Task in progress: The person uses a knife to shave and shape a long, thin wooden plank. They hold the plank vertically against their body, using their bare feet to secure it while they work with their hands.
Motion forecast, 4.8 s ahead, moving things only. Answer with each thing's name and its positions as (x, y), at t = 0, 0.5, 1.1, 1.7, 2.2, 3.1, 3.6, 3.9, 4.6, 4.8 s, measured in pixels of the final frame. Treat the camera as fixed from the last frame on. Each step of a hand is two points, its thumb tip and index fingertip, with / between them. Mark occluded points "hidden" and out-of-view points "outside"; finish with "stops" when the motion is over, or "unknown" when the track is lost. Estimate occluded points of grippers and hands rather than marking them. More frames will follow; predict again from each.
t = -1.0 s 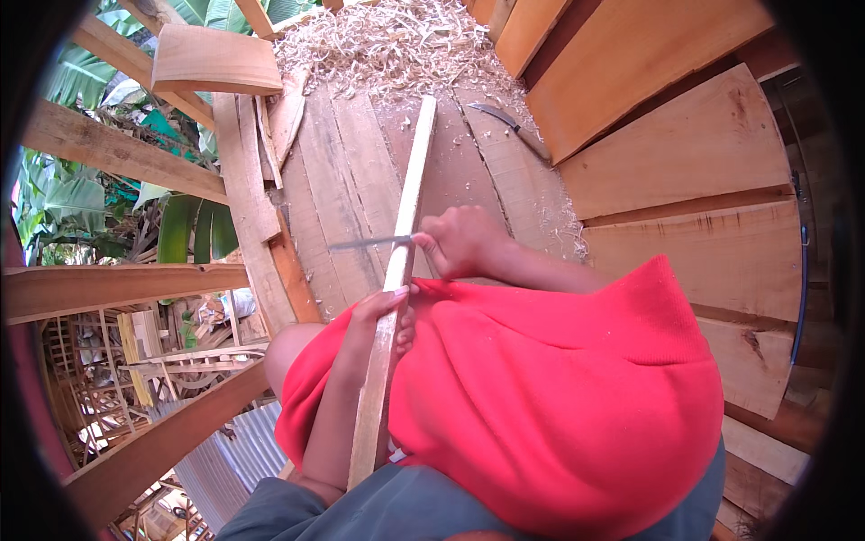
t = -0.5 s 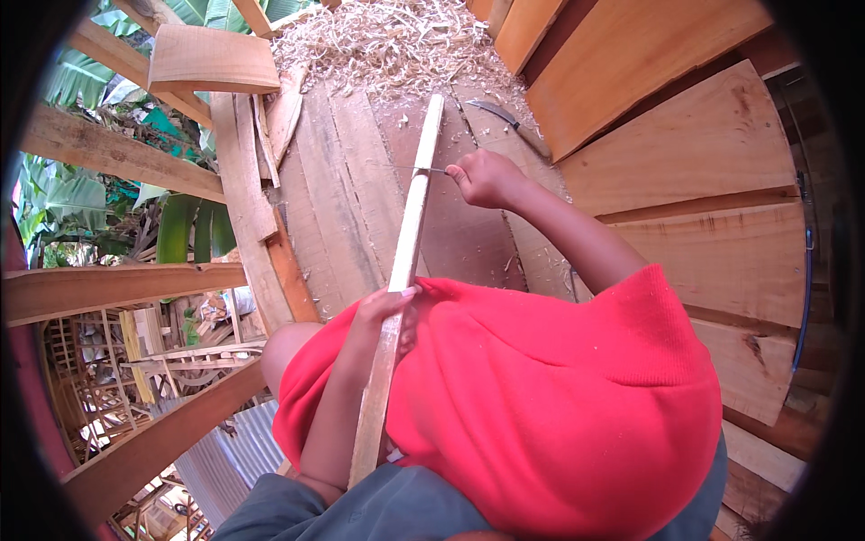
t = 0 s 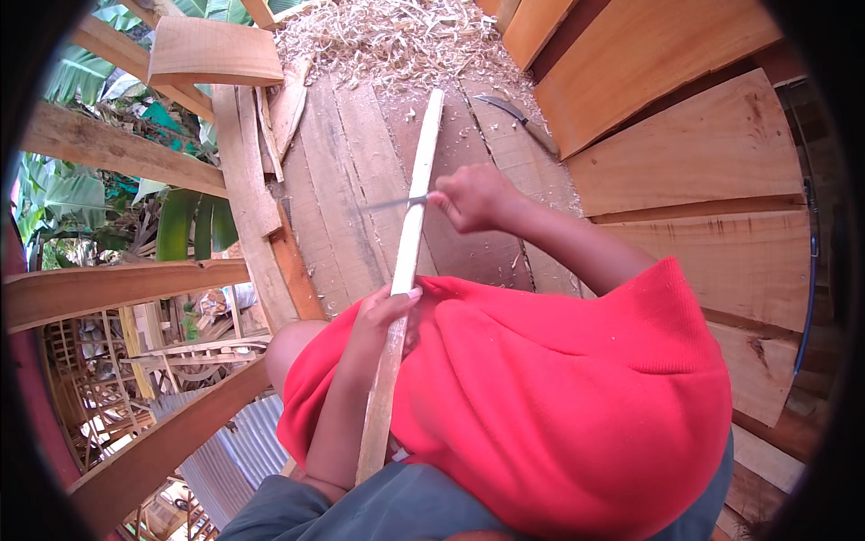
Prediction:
straight-bladed knife: (412, 200) (420, 176) (440, 140) (415, 173) (418, 171) (414, 170) (435, 129) (435, 128) (417, 140) (457, 96)
right hand: (445, 185)/(465, 191) (443, 181)/(464, 186) (459, 150)/(477, 157) (438, 171)/(459, 169) (438, 158)/(456, 157) (434, 152)/(455, 151) (447, 124)/(468, 132) (445, 123)/(466, 128) (435, 139)/(453, 144) (466, 100)/(478, 107)

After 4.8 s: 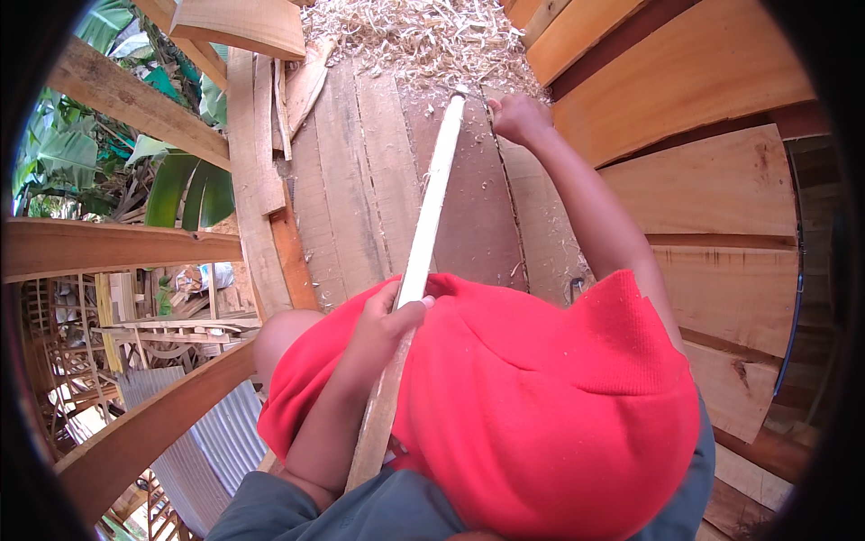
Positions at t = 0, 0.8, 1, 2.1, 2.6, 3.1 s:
long thin wooden plank: (415, 275) (421, 276) (432, 278) (434, 261) (442, 254) (423, 239)
straight-bladed knife: (477, 99) (452, 154) (452, 154) (469, 153) (519, 153) (533, 193)
left hand: (427, 296)/(430, 292) (436, 297)/(435, 290) (448, 301)/(446, 291) (433, 289)/(435, 281) (440, 284)/(439, 279) (421, 267)/(415, 263)
right hand: (486, 104)/(496, 113) (473, 151)/(482, 162) (471, 153)/(485, 158) (486, 159)/(497, 191) (524, 166)/(526, 181) (535, 236)/(532, 221)

